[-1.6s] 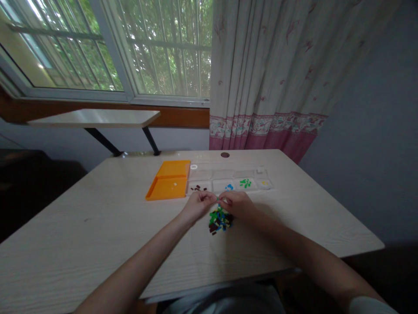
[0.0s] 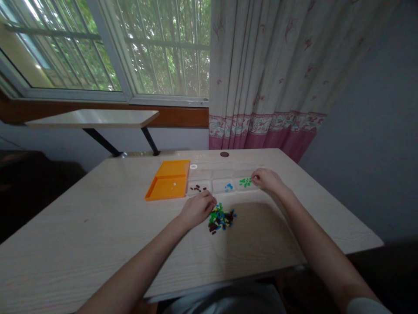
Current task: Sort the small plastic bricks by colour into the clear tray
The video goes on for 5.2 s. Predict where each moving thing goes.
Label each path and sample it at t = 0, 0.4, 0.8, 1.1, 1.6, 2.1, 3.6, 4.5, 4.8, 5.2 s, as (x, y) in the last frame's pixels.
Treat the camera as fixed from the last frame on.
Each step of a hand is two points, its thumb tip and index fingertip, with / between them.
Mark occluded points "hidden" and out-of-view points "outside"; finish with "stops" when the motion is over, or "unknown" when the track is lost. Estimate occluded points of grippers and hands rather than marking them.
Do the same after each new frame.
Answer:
small yellow brick: hidden hidden (219, 196) (217, 196) (219, 197) (229, 186) hidden hidden hidden hidden
small blue brick: hidden hidden hidden hidden hidden hidden hidden (219, 201) (221, 197) (237, 176)
left hand: (213, 204)/(215, 205) (213, 205)/(215, 206) (217, 197)/(217, 200) (218, 197)/(217, 201) (219, 197)/(217, 202) (214, 204)/(217, 205) (215, 204)/(217, 206) (215, 200)/(216, 202) (217, 198)/(218, 199) (223, 202)/(221, 202)
right hand: (253, 179)/(252, 179) (251, 178)/(250, 180) (224, 196)/(222, 194) (221, 198)/(220, 197) (222, 199)/(220, 198) (231, 188)/(229, 188) (229, 197)/(227, 197) (223, 203)/(221, 202) (222, 199)/(221, 197) (239, 177)/(236, 175)

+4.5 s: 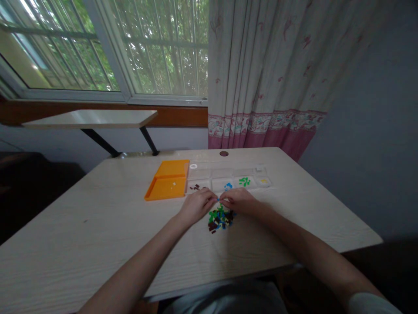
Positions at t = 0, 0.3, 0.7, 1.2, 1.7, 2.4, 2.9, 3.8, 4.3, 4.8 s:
small blue brick: (218, 200) (220, 196) (236, 175) (231, 178) hidden hidden hidden hidden hidden hidden
small green brick: hidden hidden hidden hidden (220, 195) (221, 190) (233, 177) (244, 180) hidden hidden
small blue brick: hidden hidden hidden hidden hidden hidden hidden hidden (218, 195) (227, 184)
right hand: (222, 202)/(221, 201) (222, 198)/(221, 197) (238, 176)/(236, 175) (234, 180)/(232, 179) (231, 185)/(229, 185) (225, 191)/(223, 190) (236, 180)/(233, 177) (247, 181)/(245, 182) (223, 197)/(220, 194) (228, 187)/(226, 186)

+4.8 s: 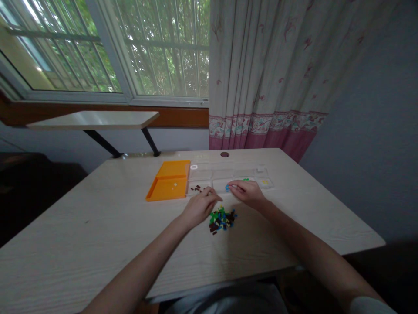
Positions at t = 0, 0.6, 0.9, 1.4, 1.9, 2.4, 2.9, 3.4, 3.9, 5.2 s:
small yellow brick: hidden hidden hidden (220, 197) (221, 196) (229, 186) (259, 177) (266, 182) hidden hidden
right hand: (229, 188)/(227, 187) (232, 186)/(230, 184) (234, 187)/(232, 187) (224, 199)/(222, 198) (225, 197)/(222, 197) (231, 187)/(230, 187) (260, 178)/(258, 179) (270, 180)/(269, 182) (225, 197)/(222, 195) (223, 197)/(221, 196)

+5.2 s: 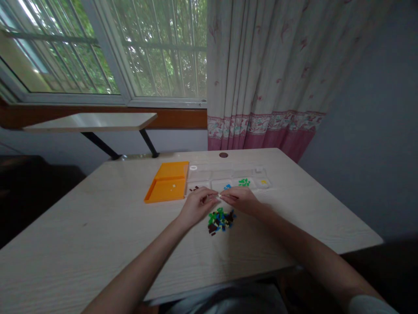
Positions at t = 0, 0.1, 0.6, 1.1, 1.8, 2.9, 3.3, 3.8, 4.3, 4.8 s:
small white brick: (219, 196) (219, 197) (207, 189) (168, 186) hidden (167, 189) stops
small white brick: hidden hidden hidden hidden hidden (216, 199) (208, 190) (169, 184) (178, 190) (178, 190)
left hand: (218, 200)/(219, 194) (219, 200)/(219, 196) (206, 191)/(207, 189) (166, 187)/(166, 186) (187, 184)/(189, 182) (214, 201)/(215, 201) (206, 192)/(207, 191) (169, 183)/(168, 183) (175, 188)/(174, 187) (213, 200)/(215, 200)
right hand: (222, 198)/(220, 197) (222, 199)/(220, 198) (226, 206)/(224, 206) (228, 209)/(227, 210) (229, 209)/(227, 208) (226, 204)/(226, 205) (235, 211)/(232, 210) (235, 212)/(233, 210) (235, 211)/(233, 210) (224, 202)/(223, 201)

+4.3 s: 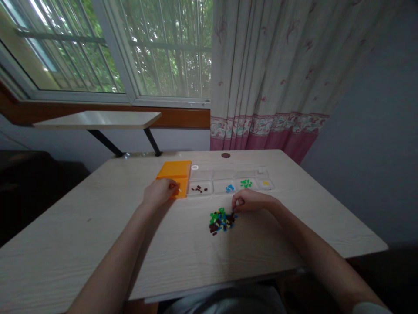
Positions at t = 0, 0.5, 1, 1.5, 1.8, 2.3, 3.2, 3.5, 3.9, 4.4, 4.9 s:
small blue brick: hidden (223, 200) (220, 201) (227, 188) (232, 183) (233, 184) hidden hidden hidden hidden hidden
left hand: (177, 187)/(176, 186) (214, 200)/(216, 200) (217, 202)/(218, 202) (211, 207)/(220, 208) (208, 208)/(218, 209) (212, 208)/(216, 209) (212, 210)/(217, 212) (213, 206)/(216, 207) (215, 204)/(216, 205) (217, 204)/(219, 202) (214, 201)/(217, 199)
right hand: (236, 211)/(234, 210) (225, 202)/(225, 201) (222, 204)/(222, 201) (229, 192)/(228, 191) (234, 186)/(233, 184) (235, 185)/(234, 184) (226, 205)/(222, 204) (224, 206)/(221, 205) (221, 205)/(220, 204) (222, 204)/(220, 204) (225, 206)/(223, 206)

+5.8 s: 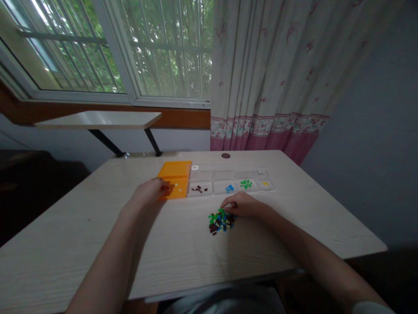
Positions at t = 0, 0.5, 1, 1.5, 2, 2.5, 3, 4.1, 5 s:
small green brick: hidden hidden (220, 206) (219, 204) (228, 188) (231, 187) (246, 181) hidden hidden
left hand: (170, 189)/(168, 189) (191, 190)/(193, 190) (218, 207)/(218, 208) (218, 205)/(219, 207) (210, 211)/(215, 214) (209, 213)/(214, 215) (209, 214)/(212, 217) (207, 213)/(212, 217) (220, 205)/(217, 205)
right hand: (227, 210)/(222, 208) (227, 210)/(224, 209) (223, 208)/(222, 205) (221, 207)/(221, 204) (230, 191)/(229, 190) (233, 190)/(231, 189) (248, 182)/(247, 182) (226, 206)/(224, 207) (220, 205)/(220, 204)

